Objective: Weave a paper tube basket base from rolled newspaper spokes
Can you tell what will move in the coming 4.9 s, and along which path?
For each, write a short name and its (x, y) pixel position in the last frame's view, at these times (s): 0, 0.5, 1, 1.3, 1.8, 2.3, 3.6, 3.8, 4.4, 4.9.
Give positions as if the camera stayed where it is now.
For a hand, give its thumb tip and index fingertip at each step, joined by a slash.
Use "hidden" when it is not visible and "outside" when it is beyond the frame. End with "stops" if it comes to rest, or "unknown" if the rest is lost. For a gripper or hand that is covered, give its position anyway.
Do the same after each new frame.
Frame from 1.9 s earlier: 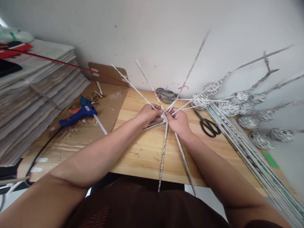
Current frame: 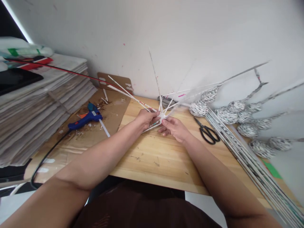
woven newspaper-tube basket base with radiating spokes: (162, 117) (162, 118) (164, 121) (165, 120) (158, 123) (161, 125) (161, 123) stops
left hand: (160, 113)/(159, 112) (162, 115)/(158, 115) (164, 117)/(162, 116) (166, 116)/(162, 115) (158, 119)/(155, 116) (160, 123)/(158, 126) (164, 117)/(158, 114) (164, 116)/(159, 114) (164, 114)/(160, 113) (163, 118)/(161, 115)
right hand: (160, 121)/(160, 121) (162, 117)/(160, 122) (166, 115)/(165, 120) (165, 113)/(166, 116) (156, 115)/(156, 119) (159, 117)/(159, 122) (158, 119)/(159, 121) (159, 120)/(159, 121) (162, 115)/(163, 122) (162, 116)/(163, 122)

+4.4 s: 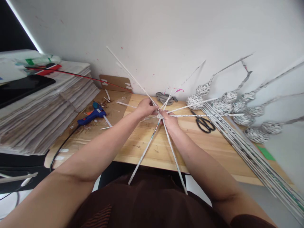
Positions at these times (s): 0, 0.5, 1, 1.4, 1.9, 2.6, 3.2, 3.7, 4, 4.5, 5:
left hand: (161, 108)/(157, 107) (160, 111)/(158, 108) (160, 108)/(162, 109) (157, 111)/(153, 115) (161, 107)/(159, 108) (162, 110)/(160, 109) (165, 110)/(161, 111) (166, 109)/(158, 112) (166, 108)/(160, 111) (163, 107)/(158, 109) (163, 104)/(158, 106)
right hand: (159, 108)/(160, 115) (159, 109)/(161, 115) (158, 111)/(160, 115) (163, 108)/(163, 113) (160, 108)/(161, 112) (160, 110)/(163, 112) (160, 111)/(166, 112) (163, 109)/(166, 111) (168, 104)/(168, 109) (161, 109)/(163, 106) (157, 112)/(163, 107)

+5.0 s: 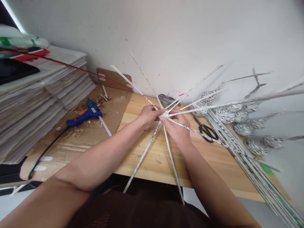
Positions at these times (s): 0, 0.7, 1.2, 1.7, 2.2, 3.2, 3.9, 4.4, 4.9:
left hand: (168, 110)/(162, 111) (169, 108)/(162, 109) (167, 112)/(162, 111) (166, 112)/(163, 112) (167, 115)/(165, 115) (169, 115)/(165, 114) (172, 114)/(168, 113) stops
right hand: (162, 118)/(168, 112) (167, 112)/(168, 113) (167, 113)/(167, 116) (167, 114)/(167, 116) (167, 113)/(167, 116) (168, 112)/(169, 116) (170, 111)/(172, 118) stops

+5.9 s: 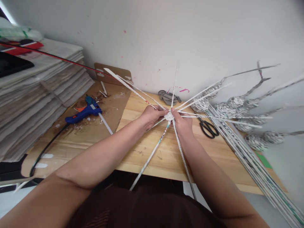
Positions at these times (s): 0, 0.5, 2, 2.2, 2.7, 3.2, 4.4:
woven newspaper-tube basket base with radiating spokes: (169, 116) (169, 117) (169, 113) (167, 112) (166, 112) (168, 113) (176, 105)
left hand: (172, 112)/(169, 111) (173, 111)/(168, 113) (172, 108)/(169, 108) (171, 108)/(166, 108) (169, 107)/(165, 106) (171, 109)/(167, 107) (174, 98)/(169, 99)
right hand: (172, 107)/(171, 114) (171, 108)/(171, 113) (177, 107)/(180, 110) (180, 106)/(180, 104) (174, 112)/(173, 106) (173, 110)/(171, 109) (180, 111)/(171, 113)

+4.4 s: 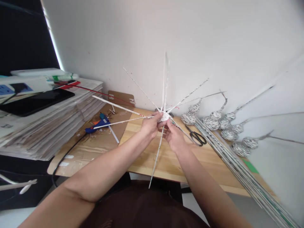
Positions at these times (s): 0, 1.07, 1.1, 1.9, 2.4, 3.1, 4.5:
woven newspaper-tube basket base with radiating spokes: (164, 117) (165, 123) (165, 123) (160, 124) (160, 125) stops
left hand: (163, 113)/(160, 113) (156, 119)/(154, 123) (156, 119)/(155, 122) (162, 122)/(158, 121) (160, 122)/(158, 120) (158, 123)/(160, 124) (161, 124)/(157, 123)
right hand: (167, 121)/(162, 123) (165, 117)/(168, 121) (164, 117)/(167, 121) (161, 119)/(161, 123) (160, 120)/(163, 125) stops

